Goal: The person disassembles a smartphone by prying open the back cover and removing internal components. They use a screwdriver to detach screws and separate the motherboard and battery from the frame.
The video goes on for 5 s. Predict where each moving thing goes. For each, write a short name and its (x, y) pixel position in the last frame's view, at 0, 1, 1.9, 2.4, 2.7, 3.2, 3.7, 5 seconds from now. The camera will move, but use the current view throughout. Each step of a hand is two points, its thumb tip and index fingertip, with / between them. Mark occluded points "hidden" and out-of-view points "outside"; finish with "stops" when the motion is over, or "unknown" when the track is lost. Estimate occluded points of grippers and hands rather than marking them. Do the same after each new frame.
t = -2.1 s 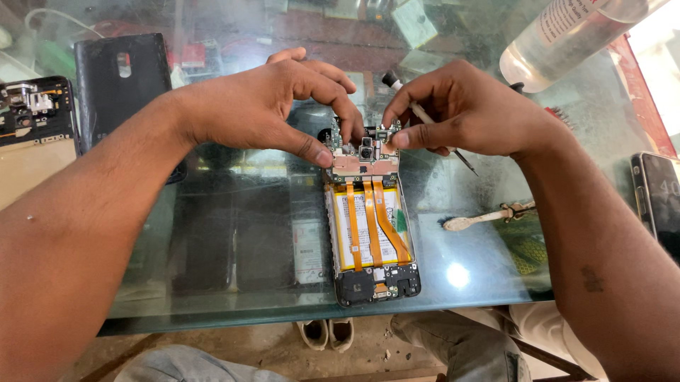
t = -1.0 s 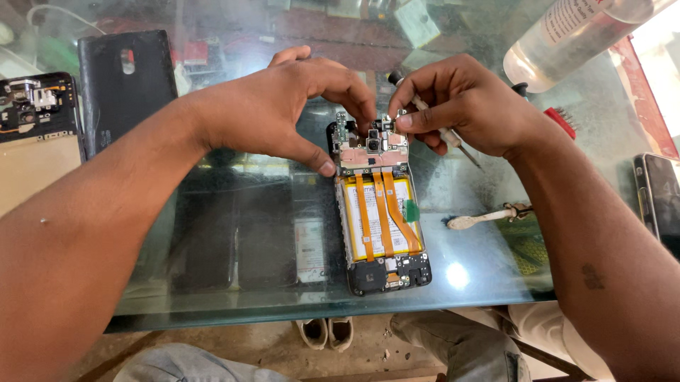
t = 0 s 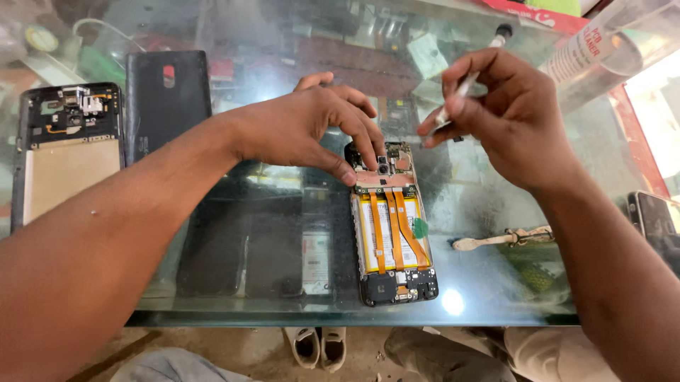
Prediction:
white precision screwdriver with black cap: (464, 88) (454, 127) (439, 132) (451, 122) (449, 121) (452, 119) (461, 119) (454, 122)
right hand: (446, 101)/(445, 76) (419, 163)/(433, 141) (423, 154)/(422, 133) (423, 156)/(429, 128) (421, 159)/(424, 132) (421, 160)/(426, 132) (430, 157)/(432, 123) (422, 161)/(430, 129)

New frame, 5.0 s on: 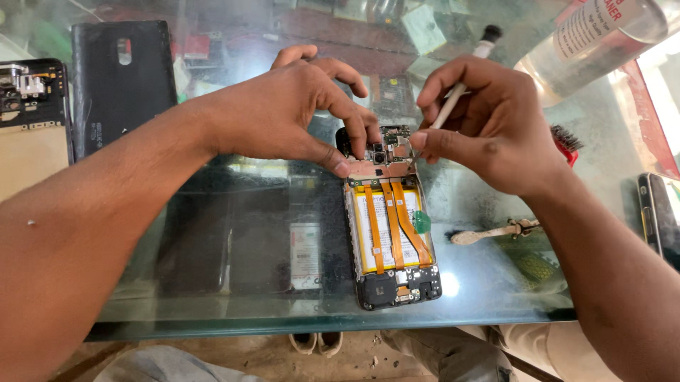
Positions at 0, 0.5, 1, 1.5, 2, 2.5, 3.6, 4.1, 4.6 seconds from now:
white precision screwdriver with black cap: (452, 99) (454, 108) (451, 107) (436, 119) (460, 103) (463, 110) (476, 115) (473, 112) (452, 117)
right hand: (417, 143)/(425, 107) (410, 146)/(424, 120) (412, 141)/(426, 130) (409, 141)/(419, 134) (411, 135)/(433, 125) (412, 141)/(429, 133) (412, 138)/(424, 137) stops

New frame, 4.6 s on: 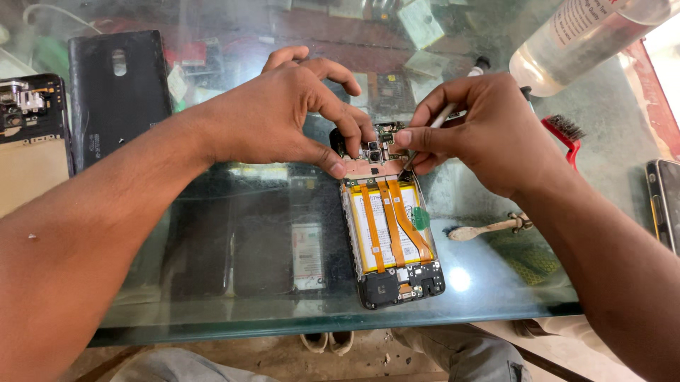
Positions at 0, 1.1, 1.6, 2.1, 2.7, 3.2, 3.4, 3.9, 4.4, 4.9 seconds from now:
white precision screwdriver with black cap: (442, 117) (448, 108) (444, 116) (436, 113) (432, 115) (436, 119) (434, 120) (422, 122) (469, 73) (443, 116)
left hand: (337, 180)/(350, 162) (340, 185)/(350, 162) (347, 186)/(347, 166) (342, 183)/(347, 163) (343, 184)/(348, 165) (342, 186)/(352, 167) (342, 185)/(352, 166) (350, 186)/(351, 166) (341, 186)/(350, 166) (347, 182)/(356, 163)
right hand: (405, 135)/(415, 134) (399, 138)/(416, 128) (392, 141)/(409, 140) (394, 138)/(405, 136) (397, 134)/(406, 126) (379, 149)/(396, 144) (377, 151)/(391, 147) (384, 144)/(392, 141) (440, 85)/(449, 57) (412, 124)/(441, 112)

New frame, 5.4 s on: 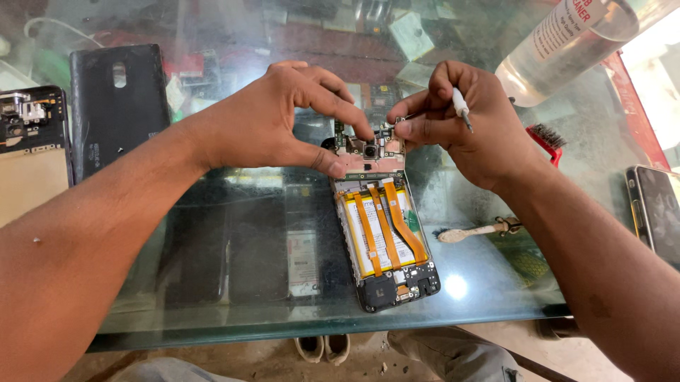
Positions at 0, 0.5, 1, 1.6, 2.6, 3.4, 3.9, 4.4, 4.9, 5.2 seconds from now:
white precision screwdriver with black cap: (460, 105) (457, 108) (465, 104) (475, 103) (486, 84) (473, 115) (476, 111) (472, 106) (471, 107) (479, 104)
left hand: (343, 177)/(361, 143) (344, 172)/(355, 145) (345, 172)/(353, 147) (346, 173)/(354, 148) (344, 178)/(353, 147) (333, 192)/(338, 160) (331, 188)/(335, 164) (332, 189)/(334, 165) (330, 191)/(334, 164) (332, 193)/(340, 161)
right hand: (409, 126)/(441, 99) (409, 132)/(442, 108) (413, 125)/(445, 107) (413, 126)/(454, 108) (456, 64)/(410, 102) (410, 175)/(436, 152) (404, 171)/(428, 145) (407, 167)/(424, 140) (408, 168)/(424, 142) (409, 155)/(426, 137)

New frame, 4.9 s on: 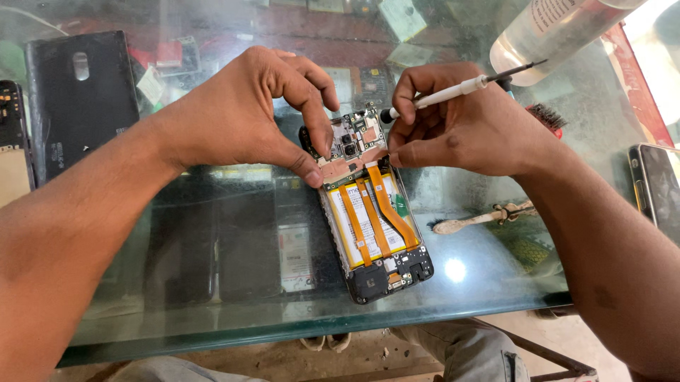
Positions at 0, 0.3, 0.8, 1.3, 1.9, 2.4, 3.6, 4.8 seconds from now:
opened smartphone frame with battery and orange flex cables: (365, 211) (367, 213) (368, 214) (370, 218) (371, 216) (371, 216) (368, 212) (321, 200)
phone motherboard with copper shielding: (351, 152) (353, 152) (355, 152) (363, 148) (363, 146) (379, 143) (450, 151) (400, 155)
white precision screwdriver with black cap: (459, 90) (467, 87) (458, 104) (464, 100) (467, 97) (484, 87) (527, 71) (481, 94)
left hand: (316, 184)/(318, 156) (317, 186)/(324, 152) (321, 185)/(326, 152) (330, 184)/(361, 135) (335, 197)/(354, 145) (323, 202)/(369, 102) (320, 208)/(341, 163) (306, 191)/(260, 159)
right hand: (396, 156)/(412, 129) (397, 143)/(414, 124) (391, 125)/(409, 102) (393, 122)/(418, 100) (397, 115)/(420, 96) (418, 111)/(443, 93) (482, 105)/(502, 72) (426, 125)/(434, 109)

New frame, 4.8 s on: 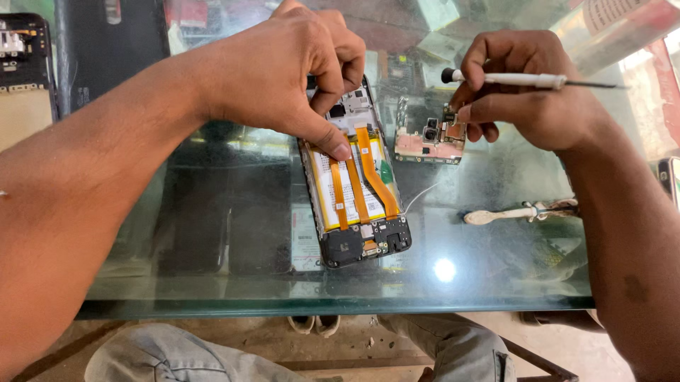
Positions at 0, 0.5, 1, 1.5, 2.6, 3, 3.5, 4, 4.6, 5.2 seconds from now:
opened smartphone frame with battery and orange flex cables: (353, 173) (346, 173) (343, 183) (341, 183) (358, 196) (358, 196) (358, 196) (358, 196) (358, 196) (356, 180)
phone motherboard with copper shielding: (430, 138) (430, 138) (441, 148) stops
white precision screwdriver with black cap: (529, 81) (506, 112) (589, 69) outside (622, 288) (622, 293) (599, 264) (613, 289) (651, 272) (567, 305)
left hand: (337, 162)/(293, 124) (343, 167)/(289, 127) (372, 126)/(326, 95) (373, 87)/(369, 77) (442, 114)/(451, 124) (465, 66)/(449, 56) (149, 117)/(146, 114) (383, 77)/(380, 60) (370, 120)/(374, 91) (347, 145)/(383, 88)
right hand: (464, 108)/(476, 92) (448, 124)/(473, 115) (546, 31)/(502, 47) outside (612, 237)/(571, 230) (606, 239)/(572, 232) (572, 234)/(553, 231) (621, 259)/(567, 226) (616, 252)/(606, 237) (567, 337)/(593, 239)

